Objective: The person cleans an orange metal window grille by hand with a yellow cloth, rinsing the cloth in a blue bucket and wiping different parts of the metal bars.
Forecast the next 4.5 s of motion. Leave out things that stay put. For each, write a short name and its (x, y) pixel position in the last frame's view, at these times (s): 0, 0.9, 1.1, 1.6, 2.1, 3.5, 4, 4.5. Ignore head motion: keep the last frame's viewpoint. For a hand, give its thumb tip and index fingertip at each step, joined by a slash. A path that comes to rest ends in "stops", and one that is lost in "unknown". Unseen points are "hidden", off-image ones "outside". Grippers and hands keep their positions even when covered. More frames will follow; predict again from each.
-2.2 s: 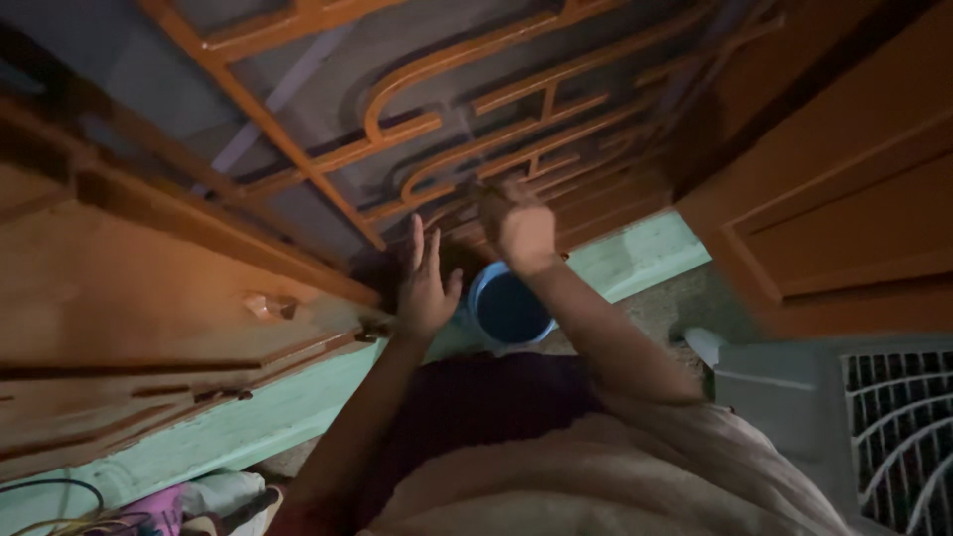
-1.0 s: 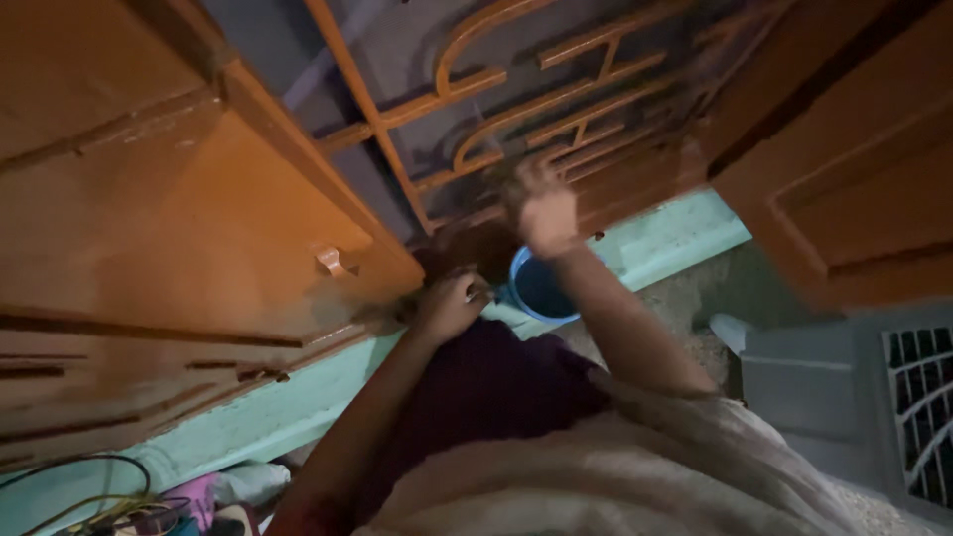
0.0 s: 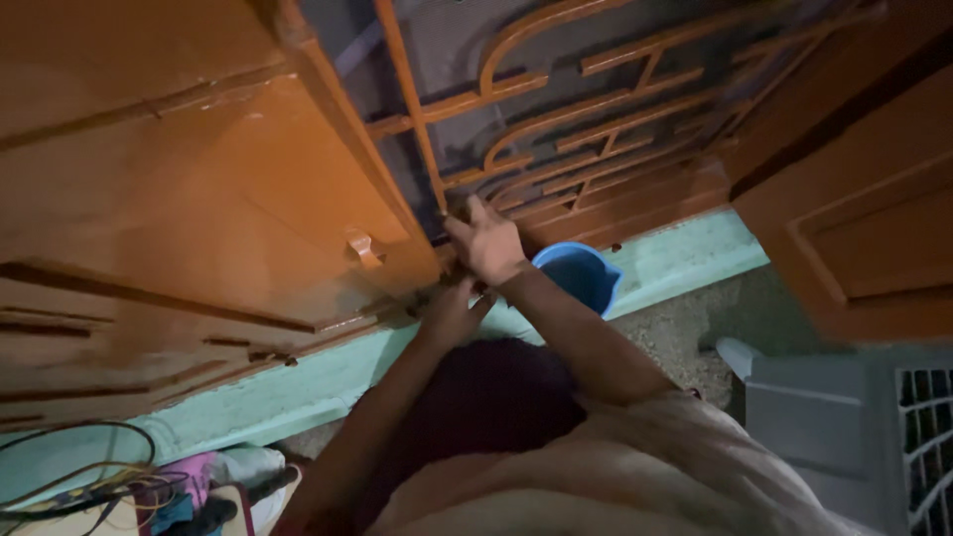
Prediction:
yellow cloth: (459, 208) (552, 234) (559, 255) (557, 257) (563, 273) (552, 278) (590, 249) (578, 255)
left hand: (494, 296)/(483, 284) (508, 262)/(509, 242) (549, 251)/(546, 237) (549, 264)/(546, 242) (530, 256)/(535, 243) (534, 278)/(522, 272) (576, 271)/(569, 234) (563, 249)/(572, 223)
right hand: (458, 233)/(445, 215) (563, 237)/(551, 202) (575, 268)/(560, 233) (562, 268)/(563, 255) (573, 258)/(584, 257) (554, 265)/(556, 262) (605, 217)/(602, 214) (595, 259)/(589, 231)

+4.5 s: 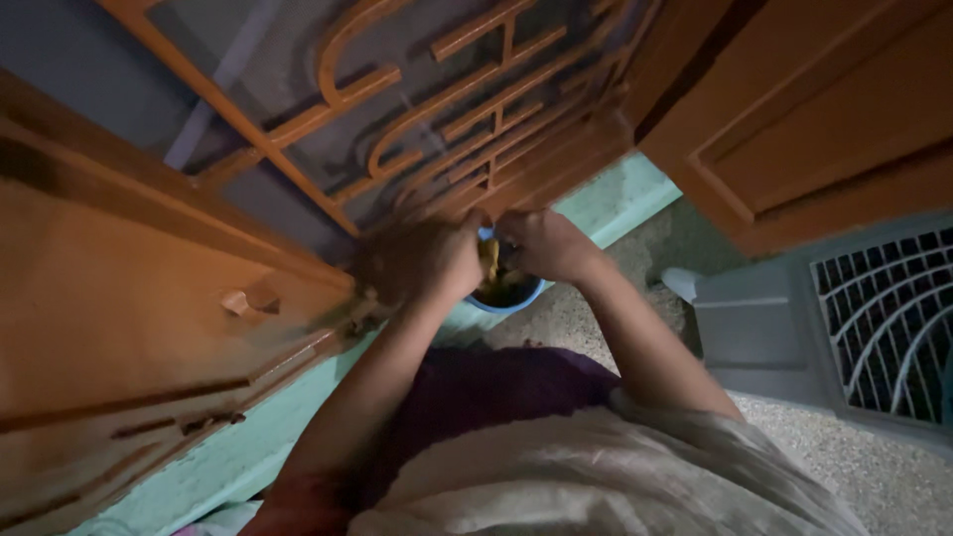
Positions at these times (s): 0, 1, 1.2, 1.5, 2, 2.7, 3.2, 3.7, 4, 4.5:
yellow cloth: (491, 259) (508, 236) (508, 240) (495, 237) (494, 239) hidden hidden (477, 242) (474, 239) (491, 208)
small blue plastic bucket with handle and spout: (503, 272) (503, 272) (503, 272) (503, 272) (503, 272) (503, 272) (503, 272) (503, 272) (494, 272) (575, 237)
left hand: (478, 253)/(483, 224) (514, 262)/(486, 251) (504, 257)/(475, 225) (510, 242)/(482, 226) (511, 253)/(478, 215) (496, 216)/(484, 244) (486, 223)/(480, 248) (458, 217)/(460, 254) (450, 218)/(464, 244) (464, 192)/(488, 222)
right hand: (505, 263)/(495, 235) (518, 248)/(508, 231) (530, 264)/(527, 222) (490, 286)/(483, 229) (486, 277)/(480, 258) (488, 253)/(492, 244) (494, 262)/(496, 248) (509, 268)/(524, 218) (529, 272)/(537, 264) (620, 245)/(617, 243)

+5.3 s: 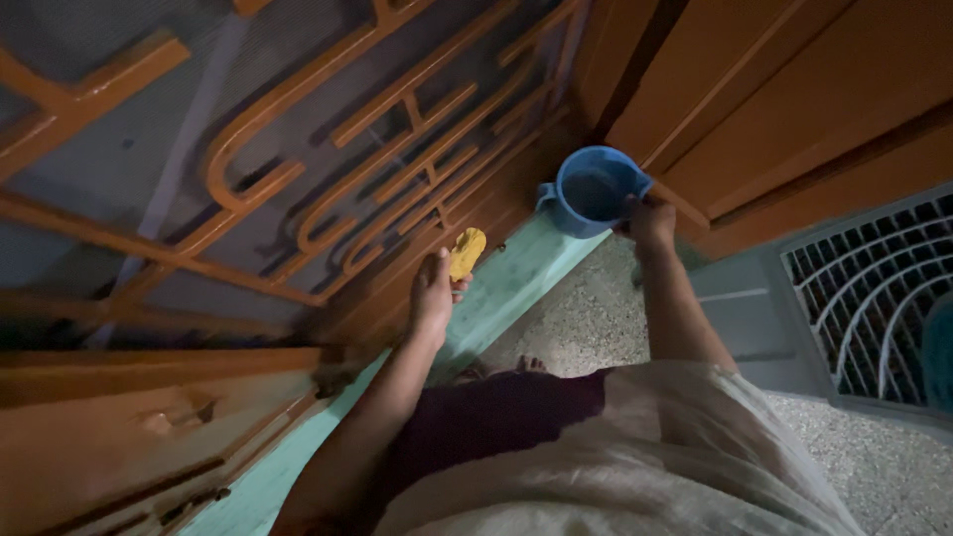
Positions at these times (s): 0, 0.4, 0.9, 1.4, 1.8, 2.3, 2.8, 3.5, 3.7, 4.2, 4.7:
yellow cloth: (466, 255) (472, 256) (469, 266) (451, 321) (424, 368) (424, 357) (389, 397) (412, 420) (429, 425) (411, 440) (407, 467)
small blue plastic bucket with handle and spout: (594, 192) (586, 194) (587, 210) stops
left hand: (442, 249)/(459, 262) (448, 251)/(463, 264) (441, 263)/(456, 268) (429, 313)/(428, 327) (387, 351)/(377, 373) (337, 361)/(332, 364) (349, 375)/(379, 370) (390, 414)/(371, 385) (434, 444)/(417, 411) (360, 485)/(360, 462) outside
right hand: (628, 195)/(623, 198) (618, 196)/(614, 198) (608, 238)/(629, 226) (464, 324)/(463, 318) (452, 375)/(466, 374) (508, 354)/(511, 357) (398, 372)/(404, 368) (425, 407)/(401, 413) (445, 405)/(409, 410) (420, 443)/(407, 419) (407, 469)/(398, 444)

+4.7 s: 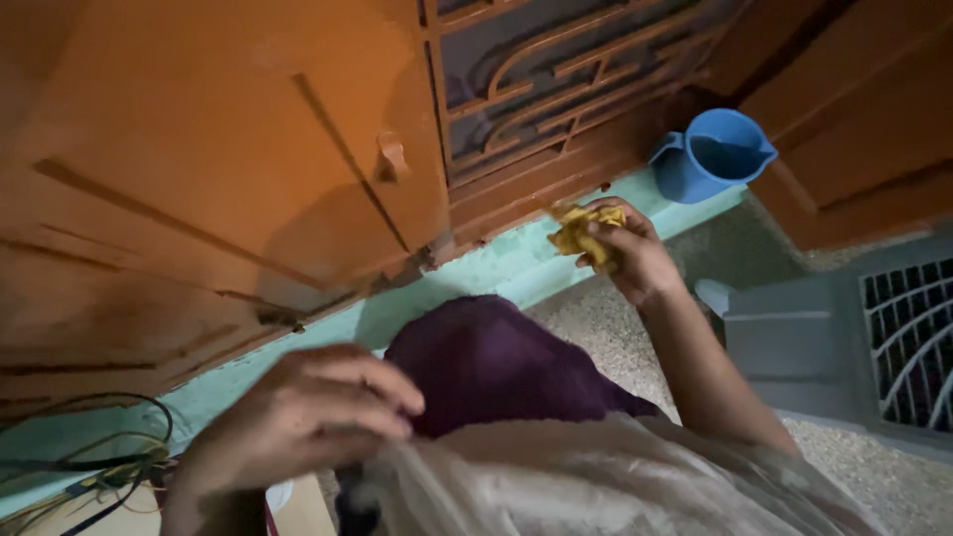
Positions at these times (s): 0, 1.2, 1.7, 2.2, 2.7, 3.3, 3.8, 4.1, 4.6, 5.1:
yellow cloth: (587, 235) (624, 204) (584, 182) (553, 164) (528, 151) (492, 182) (489, 148) (492, 128) (460, 130) (449, 131)
left hand: (386, 450)/(398, 432) outside/(349, 519) (333, 462)/(341, 438) (505, 269)/(506, 245) (511, 338)/(510, 344) (477, 187)/(471, 177) (483, 176)/(484, 159) (500, 195)/(487, 156) (504, 208)/(450, 156) (505, 211)/(478, 161)
right hand: (590, 233)/(581, 215) (579, 218)/(573, 192) (406, 436)/(346, 443) outside/(372, 535) (530, 130)/(515, 127) (488, 188)/(486, 164) (490, 176)/(485, 159) (492, 148)/(497, 118) (468, 154)/(461, 127) (459, 159)/(457, 130)

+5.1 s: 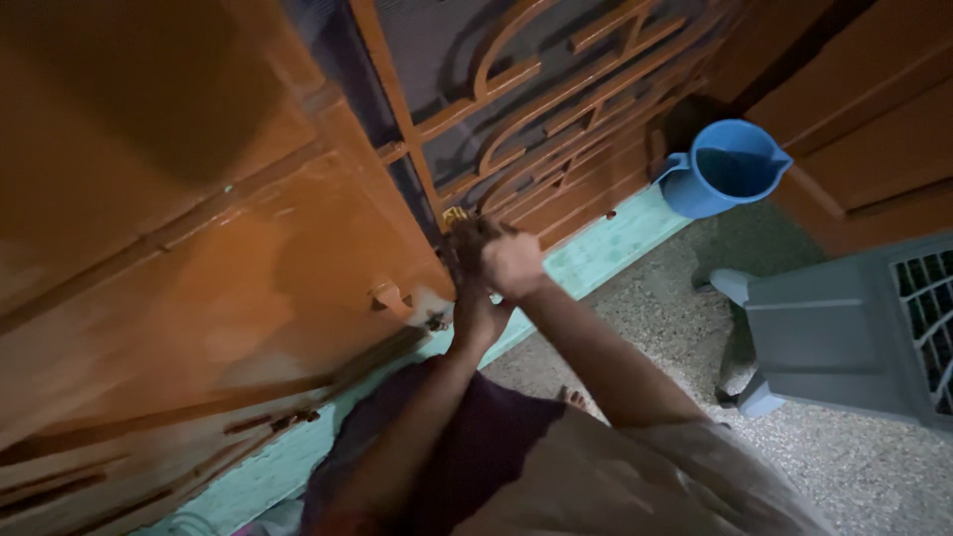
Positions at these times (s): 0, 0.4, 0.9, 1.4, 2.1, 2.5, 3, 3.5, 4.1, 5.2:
yellow cloth: (456, 222) (464, 220) (464, 222) (472, 220) (485, 214) (483, 212) (529, 178) (504, 186) (534, 166) (555, 144)
left hand: (525, 292)/(490, 245) (529, 290)/(456, 240) (525, 293)/(456, 241) (526, 291)/(456, 238) (513, 293)/(474, 218) (519, 297)/(482, 219) (514, 294)/(478, 230) (509, 275)/(475, 219) (517, 281)/(492, 229) (517, 286)/(497, 230)
right hand: (470, 249)/(464, 219) (482, 265)/(480, 236) (476, 254)/(470, 220) (490, 254)/(481, 229) (492, 232)/(493, 205) (506, 234)/(495, 204) (534, 204)/(536, 180) (503, 208)/(496, 188) (528, 192)/(516, 184) (566, 165)/(548, 143)

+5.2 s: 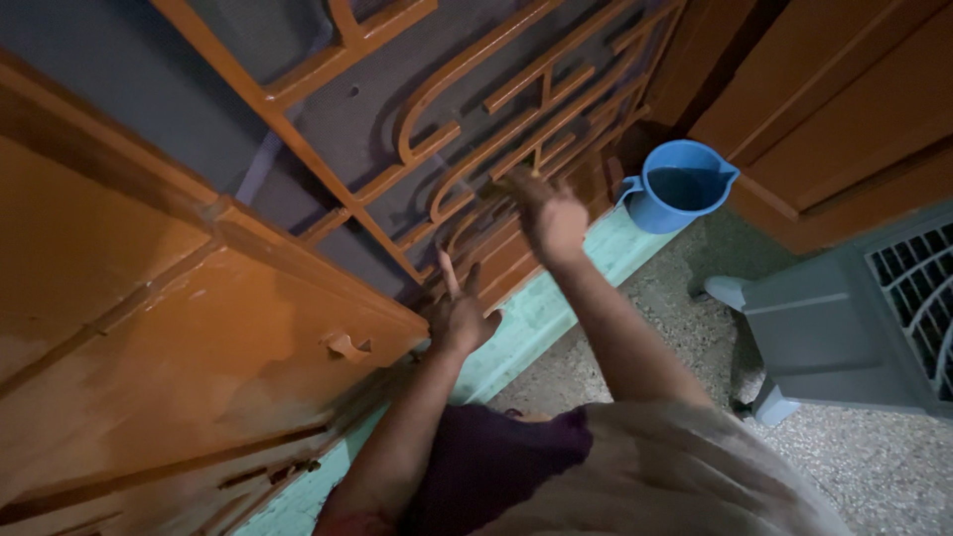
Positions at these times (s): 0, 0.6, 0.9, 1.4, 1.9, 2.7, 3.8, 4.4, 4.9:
yellow cloth: (514, 179) (537, 175) (554, 146) (593, 126) (599, 125) (608, 124) (629, 82) (654, 71) (653, 86)
left hand: (496, 314)/(472, 262) (520, 288)/(498, 232) (509, 227)/(516, 170) (517, 191)/(507, 176) (522, 162)/(506, 185) (529, 160)/(515, 187) (541, 173)/(513, 183) stops
right hand: (527, 197)/(507, 178) (552, 189)/(553, 161) (567, 168)/(557, 144) (585, 146)/(570, 126) (548, 195)/(537, 175) (604, 143)/(605, 115) (625, 108)/(627, 76) (656, 91)/(647, 70) (646, 104)/(659, 90)

